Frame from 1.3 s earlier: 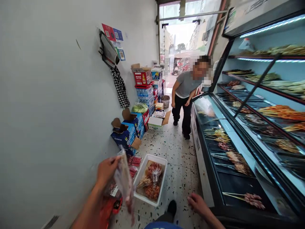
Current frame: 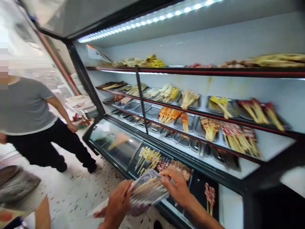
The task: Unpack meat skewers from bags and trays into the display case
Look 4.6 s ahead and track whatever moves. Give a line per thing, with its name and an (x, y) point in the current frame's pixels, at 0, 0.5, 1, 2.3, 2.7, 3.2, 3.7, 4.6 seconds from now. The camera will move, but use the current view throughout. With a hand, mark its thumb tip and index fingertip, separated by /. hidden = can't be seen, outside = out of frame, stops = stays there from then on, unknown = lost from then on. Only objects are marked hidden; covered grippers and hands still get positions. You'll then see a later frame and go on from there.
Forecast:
clear plastic bag of meat skewers: (143, 192) (105, 148) (84, 125) (56, 104) (61, 114) (68, 124) (76, 120) (75, 120)
pale green scissors: hidden hidden hidden (67, 103) (41, 101) (55, 112) stops
left hand: (130, 185)/(133, 184) (97, 136)/(97, 144) (82, 119)/(82, 123) (54, 101)/(56, 104) (68, 107)/(72, 105) (74, 118)/(79, 117) (74, 119)/(78, 118) (72, 120)/(77, 119)
right hand: (161, 181)/(159, 179) (131, 138)/(134, 135) (104, 126)/(107, 124) (72, 107)/(75, 107) (50, 104)/(56, 108) (66, 113)/(62, 116) (63, 113)/(62, 117) (60, 113)/(61, 117)

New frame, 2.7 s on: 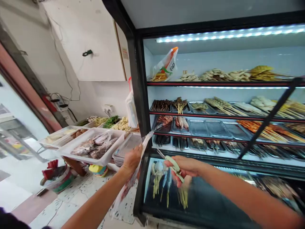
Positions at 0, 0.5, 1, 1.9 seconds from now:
clear plastic bag of meat skewers: (133, 175) (161, 192) (167, 175) (166, 176)
pale green scissors: (173, 165) (185, 180) (177, 179) (176, 180)
left hand: (140, 152)/(142, 147) (166, 173)/(169, 166) (160, 174)/(165, 169) (159, 179)/(165, 172)
right hand: (162, 163)/(168, 168) (179, 169)/(182, 181) (174, 174)/(177, 183) (170, 176)/(177, 185)

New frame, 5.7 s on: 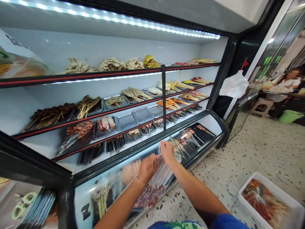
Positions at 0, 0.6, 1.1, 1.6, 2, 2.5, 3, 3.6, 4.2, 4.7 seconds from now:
clear plastic bag of meat skewers: (156, 181) (171, 139) (198, 120) (211, 122) (204, 118) (210, 113) (216, 107) (216, 106) (217, 107) (218, 108)
left hand: (158, 157)/(157, 163) (170, 132)/(170, 139) (195, 116)/(195, 122) (208, 117)/(206, 121) (205, 114)/(204, 118) (209, 111)/(207, 115) (211, 104)/(209, 104) (214, 103)/(212, 103) (215, 106)/(214, 106) (213, 106)/(213, 108)
right hand: (162, 140)/(161, 148) (179, 118)/(176, 123) (199, 116)/(198, 112) (210, 114)/(205, 111) (207, 108)/(203, 108) (208, 105)/(206, 106) (209, 101)/(208, 102) (210, 100)/(206, 100) (210, 103)/(207, 103) (211, 103)/(209, 102)

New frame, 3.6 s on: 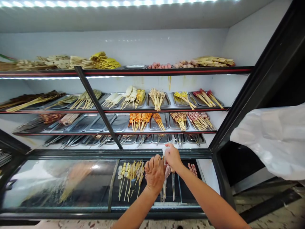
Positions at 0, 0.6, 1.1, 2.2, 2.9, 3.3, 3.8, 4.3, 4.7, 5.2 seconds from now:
clear plastic bag of meat skewers: (167, 170) (172, 172) (174, 177) (180, 176) (181, 184) (190, 181) (196, 181) (186, 183) (186, 181) (188, 160)
left hand: (165, 163)/(164, 160) (165, 169)/(166, 167) (166, 166)/(166, 170) (172, 168)/(168, 172) (166, 161)/(162, 167) (171, 170)/(173, 170) (179, 164)/(181, 166) (182, 167)/(180, 173) (180, 172)/(178, 176) (189, 165)/(190, 168)
right hand: (169, 150)/(165, 146) (167, 156)/(164, 152) (169, 156)/(165, 154) unknown

